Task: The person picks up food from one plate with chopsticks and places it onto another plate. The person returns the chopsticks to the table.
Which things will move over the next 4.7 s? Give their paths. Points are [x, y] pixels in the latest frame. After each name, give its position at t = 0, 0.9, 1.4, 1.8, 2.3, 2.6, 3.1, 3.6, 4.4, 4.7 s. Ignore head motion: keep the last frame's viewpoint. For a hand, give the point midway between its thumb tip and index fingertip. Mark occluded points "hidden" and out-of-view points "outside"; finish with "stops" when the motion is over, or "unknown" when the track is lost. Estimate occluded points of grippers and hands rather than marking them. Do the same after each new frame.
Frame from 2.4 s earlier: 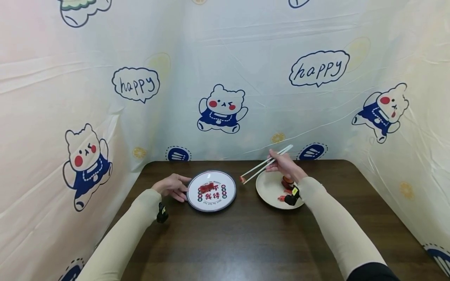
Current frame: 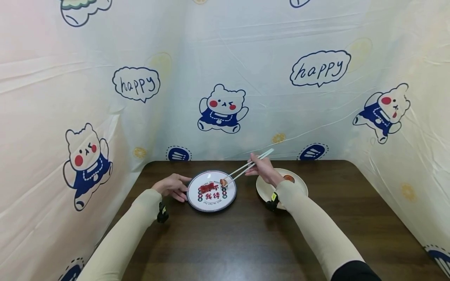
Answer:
pair of pale chopsticks: [250, 165] [244, 165] [242, 165] stops
right hand: [243, 158] [238, 159] [235, 158] stops

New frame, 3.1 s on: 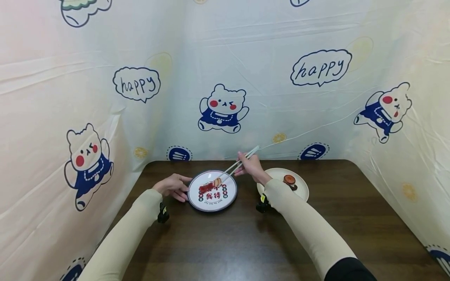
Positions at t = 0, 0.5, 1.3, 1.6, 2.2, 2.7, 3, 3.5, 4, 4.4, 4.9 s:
pair of pale chopsticks: [239, 163] [239, 163] [241, 162] [241, 163] [242, 162] [243, 163] [243, 163] [247, 164] [250, 164] [255, 164] [258, 164]
right hand: [231, 157] [231, 157] [233, 156] [233, 156] [235, 157] [235, 157] [236, 157] [239, 157] [244, 158] [248, 157] [251, 157]

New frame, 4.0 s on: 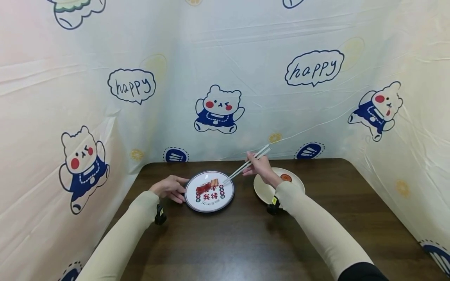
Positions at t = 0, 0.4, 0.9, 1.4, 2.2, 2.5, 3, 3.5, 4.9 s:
pair of pale chopsticks: [247, 164] [251, 163] [254, 164] [256, 164] [267, 163] [271, 162] [277, 161] [280, 162] [296, 164]
right hand: [240, 158] [244, 157] [247, 157] [251, 156] [261, 155] [264, 154] [270, 155] [275, 155] [291, 157]

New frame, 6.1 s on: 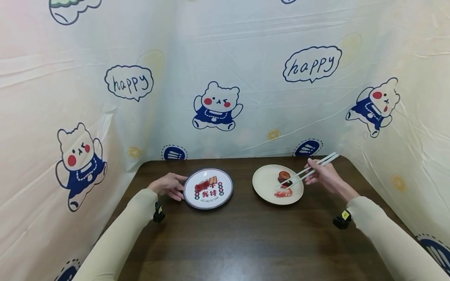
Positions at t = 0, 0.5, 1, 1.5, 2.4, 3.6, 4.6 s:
pair of pale chopsticks: [309, 170] [313, 173] [312, 172] [308, 171] [306, 170] [301, 165] [295, 158]
pink shrimp: [284, 193] [284, 193] [284, 193] [280, 193] [279, 192] [276, 186] [270, 179]
right hand: [300, 164] [304, 166] [303, 167] [298, 166] [295, 165] [295, 158] [288, 151]

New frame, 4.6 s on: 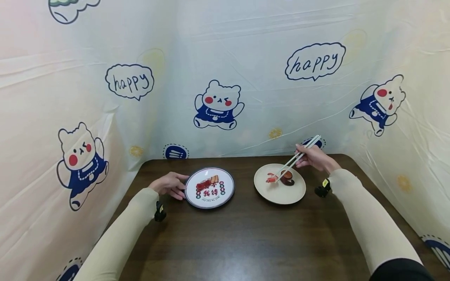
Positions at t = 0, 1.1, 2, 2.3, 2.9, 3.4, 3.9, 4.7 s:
pair of pale chopsticks: [297, 158] [293, 156] [288, 155] [286, 154] [281, 153] [275, 154] [268, 155] [261, 156]
pink shrimp: [272, 179] [269, 178] [264, 177] [261, 176] [256, 175] [250, 176] [245, 177] [238, 178]
right hand: [290, 150] [286, 149] [280, 149] [278, 148] [273, 148] [267, 148] [261, 148] [254, 149]

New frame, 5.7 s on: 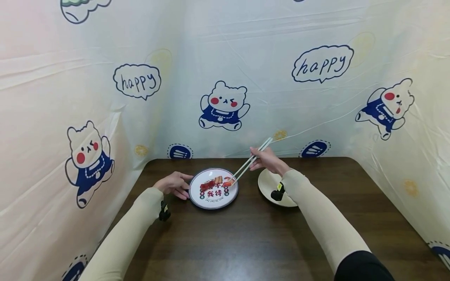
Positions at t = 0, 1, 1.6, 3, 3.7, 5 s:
pair of pale chopsticks: [252, 160] [240, 165] [235, 166] [235, 165] [236, 165] [241, 162]
pink shrimp: [229, 183] [217, 191] [213, 193] [211, 197] stops
right hand: [244, 153] [230, 160] [225, 161] [222, 163] [223, 163] [228, 159]

